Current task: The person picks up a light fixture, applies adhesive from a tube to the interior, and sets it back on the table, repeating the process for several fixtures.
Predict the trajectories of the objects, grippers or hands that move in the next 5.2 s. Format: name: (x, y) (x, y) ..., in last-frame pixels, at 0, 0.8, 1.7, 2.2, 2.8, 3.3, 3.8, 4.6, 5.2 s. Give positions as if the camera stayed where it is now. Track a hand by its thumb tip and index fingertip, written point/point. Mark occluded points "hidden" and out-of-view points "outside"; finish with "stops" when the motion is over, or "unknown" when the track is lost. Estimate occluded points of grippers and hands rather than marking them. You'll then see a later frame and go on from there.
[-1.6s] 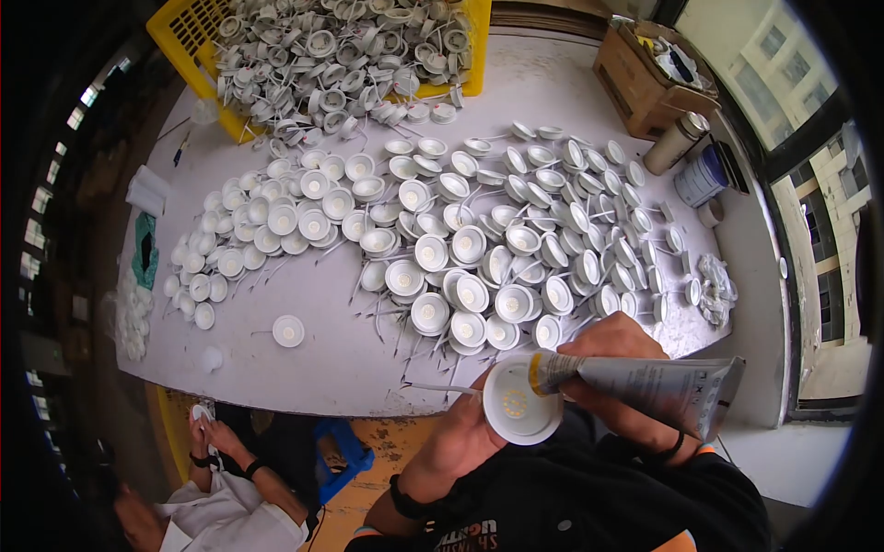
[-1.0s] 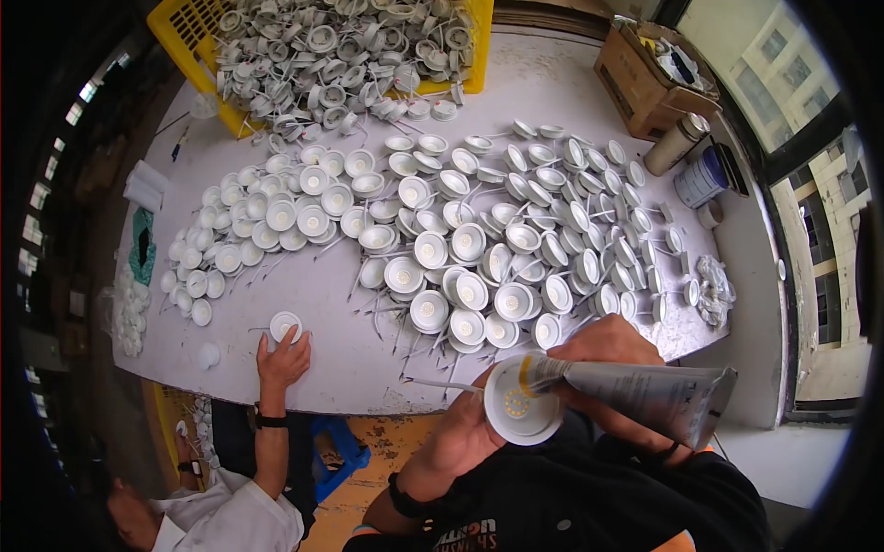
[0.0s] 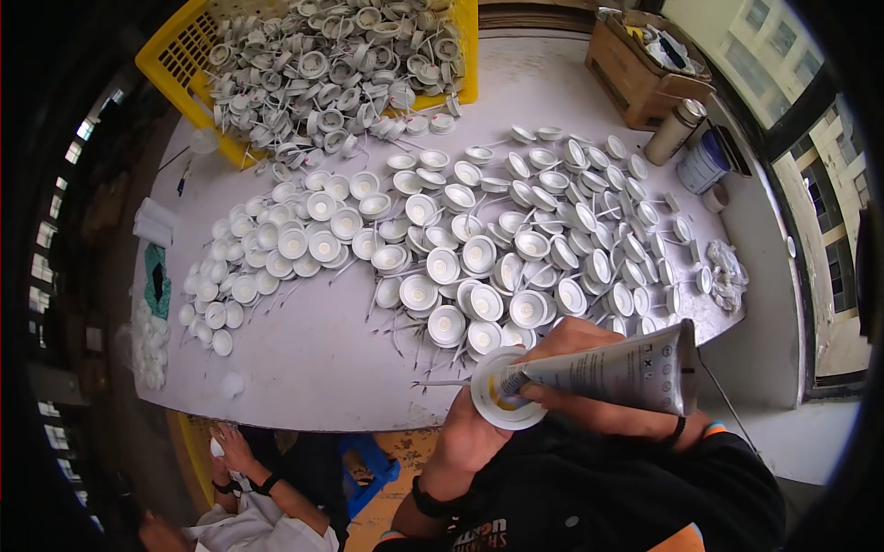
silver adhesive tube: (608, 375) (573, 345) (537, 278) (566, 298) (623, 330) (625, 363) (615, 364) (617, 392) (610, 392)
round white light fixture: (508, 388) (354, 368) hidden hidden (219, 441) stops
round white light fixture: (325, 247) (325, 247) (327, 247) (327, 275) (459, 366) (505, 394) (510, 391) (505, 386) (493, 379)
left hand: (460, 382)/(505, 355) (327, 357)/(345, 357) (326, 253)/(322, 263) (320, 274)/(315, 279) (430, 371)/(465, 349) (458, 388)/(509, 355) (462, 389)/(510, 357) (459, 382)/(514, 352) (444, 375)/(487, 341)
right hand: (535, 392)/(528, 372) (505, 363)/(516, 343) (481, 291)/(498, 278) (511, 309)/(521, 295) (565, 355)/(555, 330) (554, 373)/(548, 353) (537, 374)/(534, 352) (557, 376)/(550, 337) (546, 420)/(530, 387)

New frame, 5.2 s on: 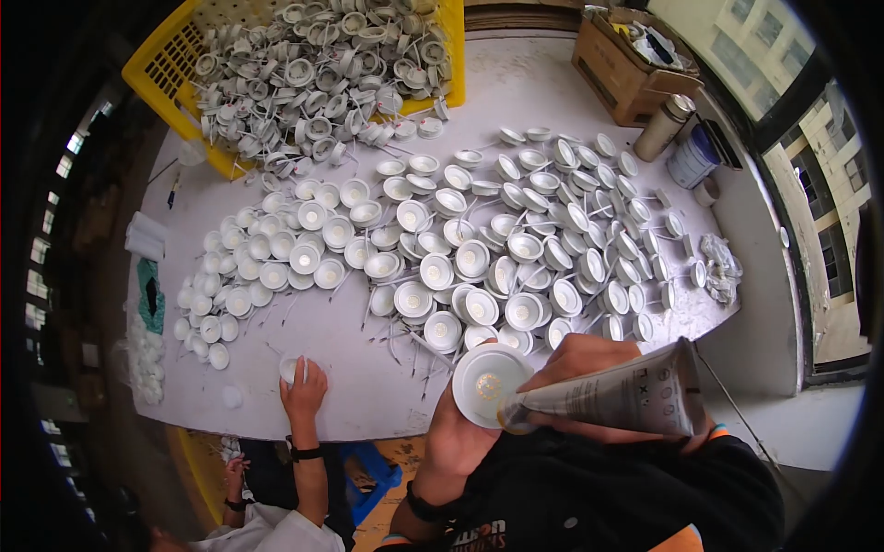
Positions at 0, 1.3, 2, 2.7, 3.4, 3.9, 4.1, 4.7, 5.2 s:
silver adhesive tube: (610, 396) (531, 316) (533, 279) (618, 344) (622, 392) (616, 415) (614, 419) (608, 406) (573, 385)
round white light fixture: (493, 386) (310, 372) (293, 375) stops
round white light fixture: (305, 258) (305, 258) (314, 254) (466, 374) (512, 406) (514, 410) (510, 411) (485, 393) (483, 395)
left hand: (444, 384)/(485, 348) (294, 363)/(284, 370) (309, 258)/(309, 271) (419, 363)/(475, 336) (470, 409)/(505, 367) (470, 411)/(509, 372) (460, 403)/(510, 373) (438, 391)/(482, 360) (434, 388)/(478, 359)
right hand: (548, 426)/(531, 395) (471, 334)/(479, 316) (483, 293)/(494, 277) (536, 370)/(547, 334) (544, 393)/(542, 374) (541, 404)/(541, 386) (550, 404)/(546, 368) (536, 430)/(522, 409) (504, 384)/(498, 372)

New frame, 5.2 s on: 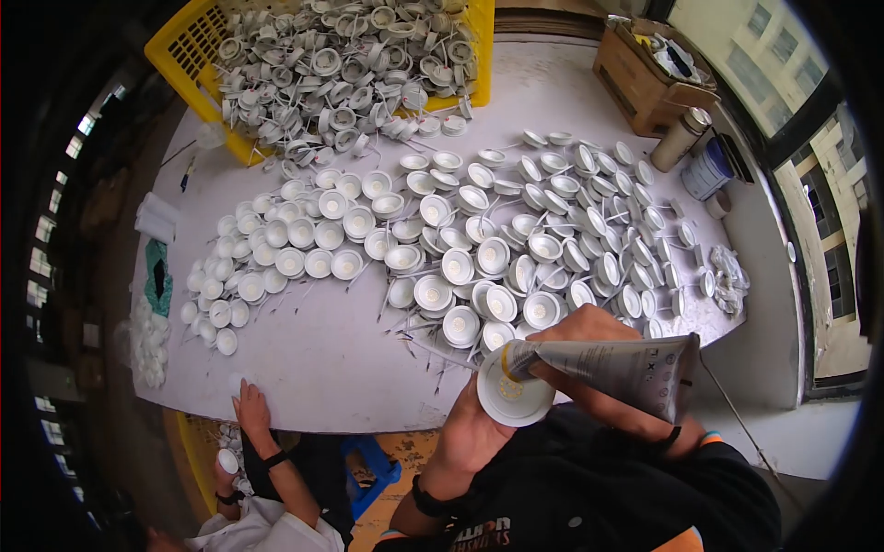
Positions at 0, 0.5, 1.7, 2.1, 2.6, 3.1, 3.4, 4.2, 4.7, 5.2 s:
silver adhesive tube: (608, 371) (599, 332) (586, 300) (635, 347) (644, 385) (630, 387) (628, 390) (606, 393) (595, 347) (557, 318)
round white light fixture: (515, 384) (356, 362) hidden (226, 451) stops
round white light fixture: (347, 264) (347, 264) (361, 314) (453, 368) (530, 401) (526, 401) (521, 392) (505, 384) (417, 370) (339, 375)
left hand: (465, 377)/(507, 350) (334, 354)/(353, 355) (360, 317)/(375, 314) (411, 361)/(456, 327) (482, 397)/(528, 368) (480, 397)/(522, 367) (473, 389)/(523, 359) (458, 380)/(503, 354) (380, 364)/(420, 346) (318, 365)/(331, 370)
right hand: (542, 370)/(538, 358) (537, 345)/(540, 325) (527, 314)/(533, 293) (569, 362)/(571, 336) (570, 389)/(571, 366) (555, 390)/(555, 363) (558, 378)/(555, 347) (545, 395)/(527, 365) (528, 365)/(530, 344) (496, 334)/(504, 317)

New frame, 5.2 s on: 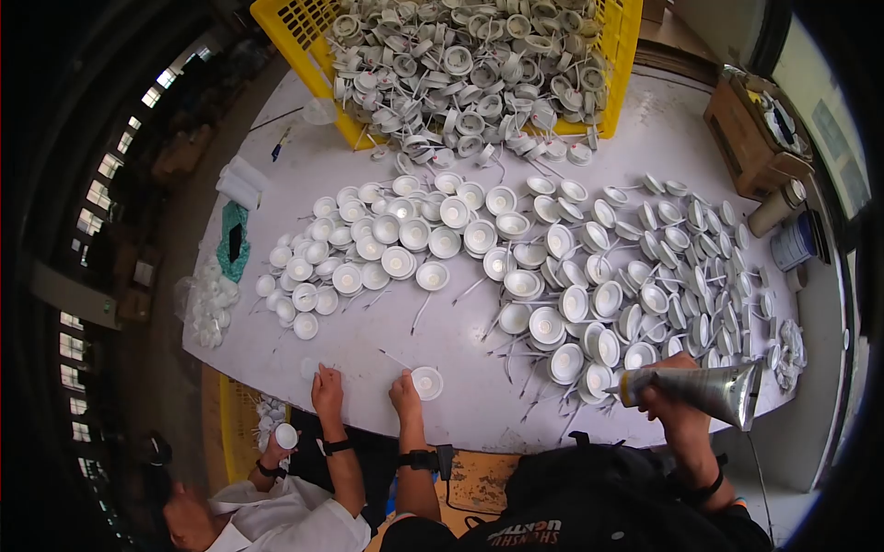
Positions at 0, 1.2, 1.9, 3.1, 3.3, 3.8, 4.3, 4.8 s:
silver adhesive tube: (693, 388) (739, 401) (761, 441) (749, 454) (747, 449) (738, 423) (728, 403) (696, 370)
round white light fixture: (425, 384) (272, 414) stops
round white light fixture: (432, 275) (566, 389) (682, 442) (673, 438) (668, 429) (667, 431) (513, 385) (429, 374)
left hand: (407, 371)/(417, 377) (556, 396)/(572, 363) (644, 442)/(662, 413) (634, 435)/(652, 407) (625, 428)/(648, 403) (623, 426)/(646, 400) (483, 377)/(503, 368) (417, 357)/(419, 367)
right hand: (642, 393)/(648, 378) (686, 412)/(691, 390) (714, 436)/(727, 419) (723, 445)/(730, 416) (717, 451)/(718, 427) (697, 421)/(697, 411) (681, 408)/(685, 394) (643, 374)/(649, 360)

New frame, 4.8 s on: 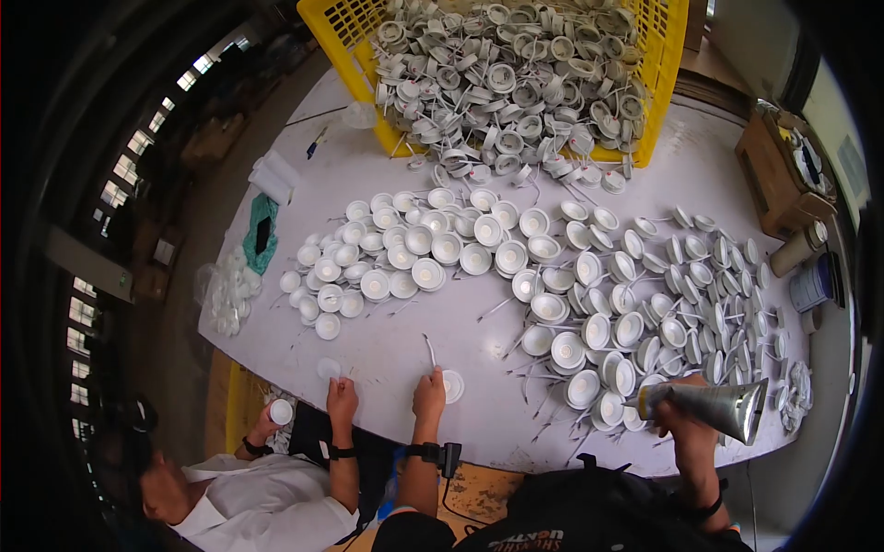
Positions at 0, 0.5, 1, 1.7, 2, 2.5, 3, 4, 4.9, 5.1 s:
silver adhesive tube: (707, 407) (703, 381) (716, 400) (752, 443) (754, 461) (742, 477) (738, 478) (733, 484) (728, 496) (726, 492)
round white light fixture: (447, 386) hidden hidden (417, 491) stops
round white light fixture: (428, 273) (427, 272) (434, 298) (540, 407) (667, 468) (673, 471) (676, 477) (679, 478) (685, 477) (678, 471)
left hand: (437, 369)/(437, 379) (425, 277)/(416, 286) (425, 304)/(421, 309) (528, 407)/(532, 374) (619, 446)/(649, 417) (620, 448)/(656, 438) (623, 461)/(655, 441) (615, 452)/(653, 441) (614, 455)/(651, 437) (603, 448)/(641, 433)
right hand: (658, 407)/(666, 394) (662, 379)/(671, 368) (671, 397)/(679, 386) (715, 444)/(712, 429) (708, 462)/(718, 439) (697, 466)/(703, 455) (693, 466)/(701, 454) (686, 471)/(697, 456) (701, 480)/(714, 451) (696, 489)/(702, 462)

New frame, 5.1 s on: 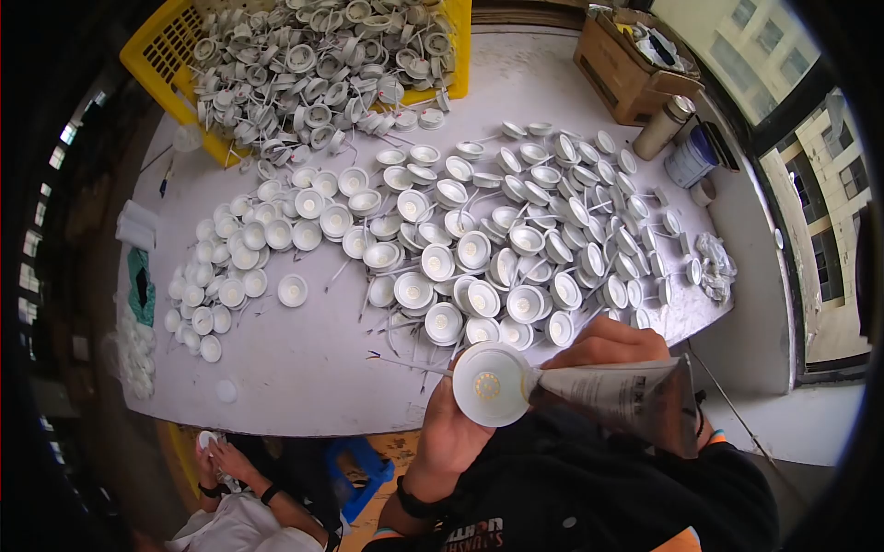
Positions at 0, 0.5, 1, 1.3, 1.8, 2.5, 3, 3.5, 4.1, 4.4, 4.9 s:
silver adhesive tube: (617, 395) (587, 377) (586, 344) (554, 330) (534, 289) (611, 342) (624, 379) (605, 377) (607, 391) (612, 394) (580, 365)
round white light fixture: (492, 384) (488, 385) (363, 364) (319, 371) (294, 386) (198, 440) stops
round white light fixture: (291, 290) (291, 290) (291, 290) (291, 290) (291, 287) (435, 361) (502, 398) (498, 395) (489, 389) (478, 384) (483, 378)
left hand: (432, 376)/(483, 349) (434, 375)/(481, 344) (341, 359)/(368, 343) (301, 361)/(317, 362) (291, 289)/(297, 300) (394, 358)/(430, 326) (450, 397)/(499, 363) (451, 392)/(495, 356) (439, 381)/(491, 353) (430, 386)/(471, 349) (431, 381)/(468, 342)
right hand: (570, 399)/(554, 364) (524, 384)/(516, 366) (518, 362)/(522, 339) (489, 346)/(495, 325) (474, 303)/(482, 285) (529, 364)/(535, 336) (545, 384)/(543, 363) (528, 382)/(521, 356) (537, 380)/(536, 348) (556, 412)/(542, 377) (513, 360)/(509, 349)

